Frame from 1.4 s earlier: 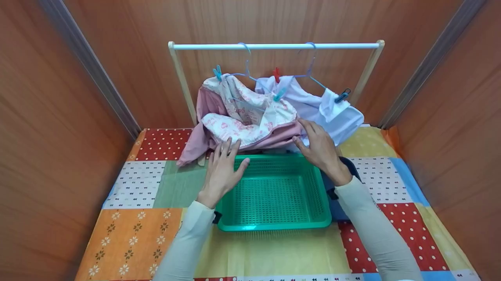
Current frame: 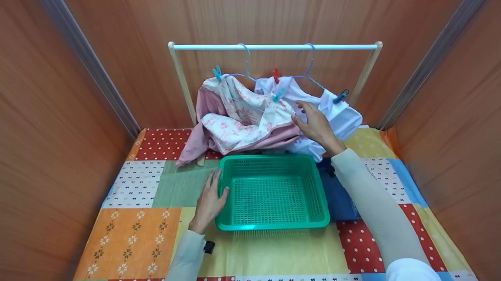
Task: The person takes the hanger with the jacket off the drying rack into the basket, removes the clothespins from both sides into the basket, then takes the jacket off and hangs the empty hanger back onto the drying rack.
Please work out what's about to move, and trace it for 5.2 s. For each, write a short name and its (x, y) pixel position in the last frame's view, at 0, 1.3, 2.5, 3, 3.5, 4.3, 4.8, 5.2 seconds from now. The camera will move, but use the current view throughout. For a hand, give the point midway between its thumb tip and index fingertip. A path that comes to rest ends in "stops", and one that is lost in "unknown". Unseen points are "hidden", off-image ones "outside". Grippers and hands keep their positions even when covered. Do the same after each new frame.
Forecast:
pink jacket with floral lining: (241, 119) (239, 119) (238, 118) (238, 117) (243, 119) (255, 125) (257, 134) (258, 140)
light blue wire hanger: (247, 81) (247, 81) (248, 77) (247, 76) (253, 78) (266, 91) (270, 109) (268, 119)
teal clothespin: (279, 95) (279, 95) (281, 90) (282, 89) (289, 94) (307, 105) (310, 117) (310, 126)
teal clothespin: (218, 73) (218, 73) (217, 66) (214, 63) (218, 66) (227, 81) (226, 97) (225, 112)
left hand: (221, 178) (215, 187) stops
right hand: (290, 110) (276, 103) (276, 102) (278, 101) (286, 103) (302, 114) (306, 127) (308, 137)

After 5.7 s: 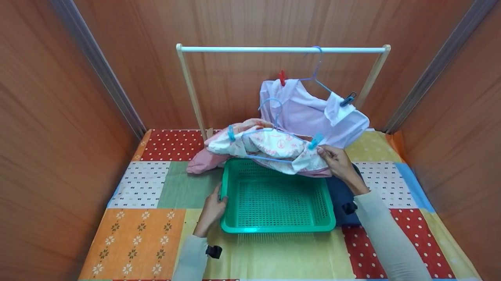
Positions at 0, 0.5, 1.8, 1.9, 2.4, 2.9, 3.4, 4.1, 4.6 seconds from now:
pink jacket with floral lining: (263, 148) (262, 155) stops
light blue wire hanger: (276, 137) (272, 153) (277, 167) stops
teal clothespin: (315, 142) (313, 152) (314, 166) stops
teal clothespin: (232, 133) (230, 153) (236, 167) stops
left hand: (220, 189) (220, 190) (216, 195) (211, 194) (215, 174) (227, 171) stops
right hand: (314, 152) (313, 161) (313, 174) (313, 174) (313, 175) (313, 175) (313, 175) (316, 167) (317, 159)

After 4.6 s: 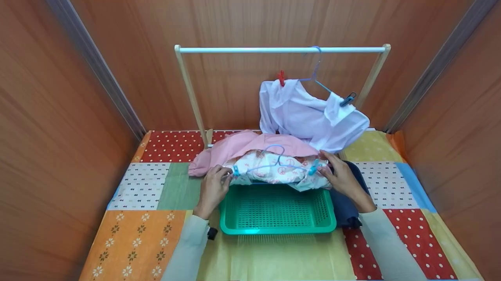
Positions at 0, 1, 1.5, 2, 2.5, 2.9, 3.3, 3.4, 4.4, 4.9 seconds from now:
teal clothespin: (314, 168) (314, 172) (314, 172) (317, 169) (331, 167) (340, 166) (346, 167) (348, 168) (347, 183) (344, 193)
right hand: (317, 160) (315, 170) (316, 170) (320, 166) (327, 165) (334, 164) (340, 163) (342, 164) (343, 179) (339, 191)

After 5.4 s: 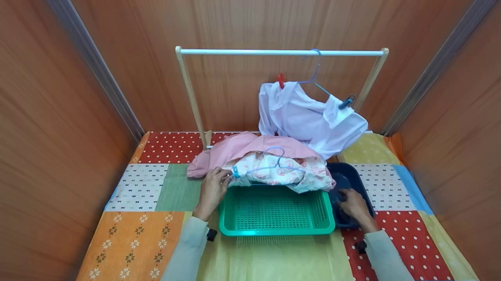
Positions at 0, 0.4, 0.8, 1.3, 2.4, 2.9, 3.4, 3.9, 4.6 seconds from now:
right hand: (336, 196) (337, 190) (338, 182) (331, 176) (275, 170) (249, 172) (237, 167) (230, 166) (228, 167)

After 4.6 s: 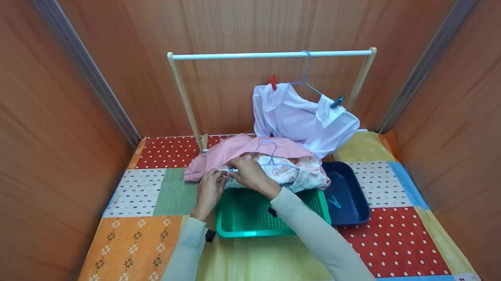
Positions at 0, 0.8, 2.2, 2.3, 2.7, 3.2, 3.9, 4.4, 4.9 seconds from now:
teal clothespin: (232, 170) (232, 175) (243, 168) (245, 168) (258, 167) (280, 167) (314, 168) (334, 168) (341, 172)
right hand: (224, 170) (226, 168) (233, 168) (235, 168) (247, 166) (269, 166) (305, 166) (326, 165) (335, 169)

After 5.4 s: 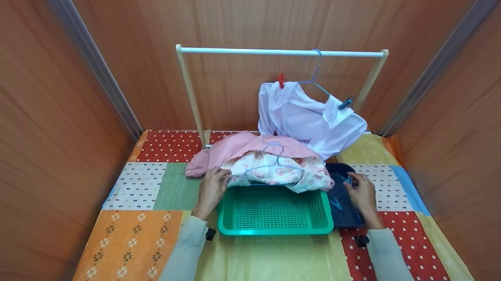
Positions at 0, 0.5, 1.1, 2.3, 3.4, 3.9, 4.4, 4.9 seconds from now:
teal clothespin: (348, 181) (347, 190) (347, 194) hidden hidden hidden hidden hidden
right hand: (344, 177) (343, 187) (342, 190) (331, 174) (299, 172) (295, 173) (296, 172) (303, 172)

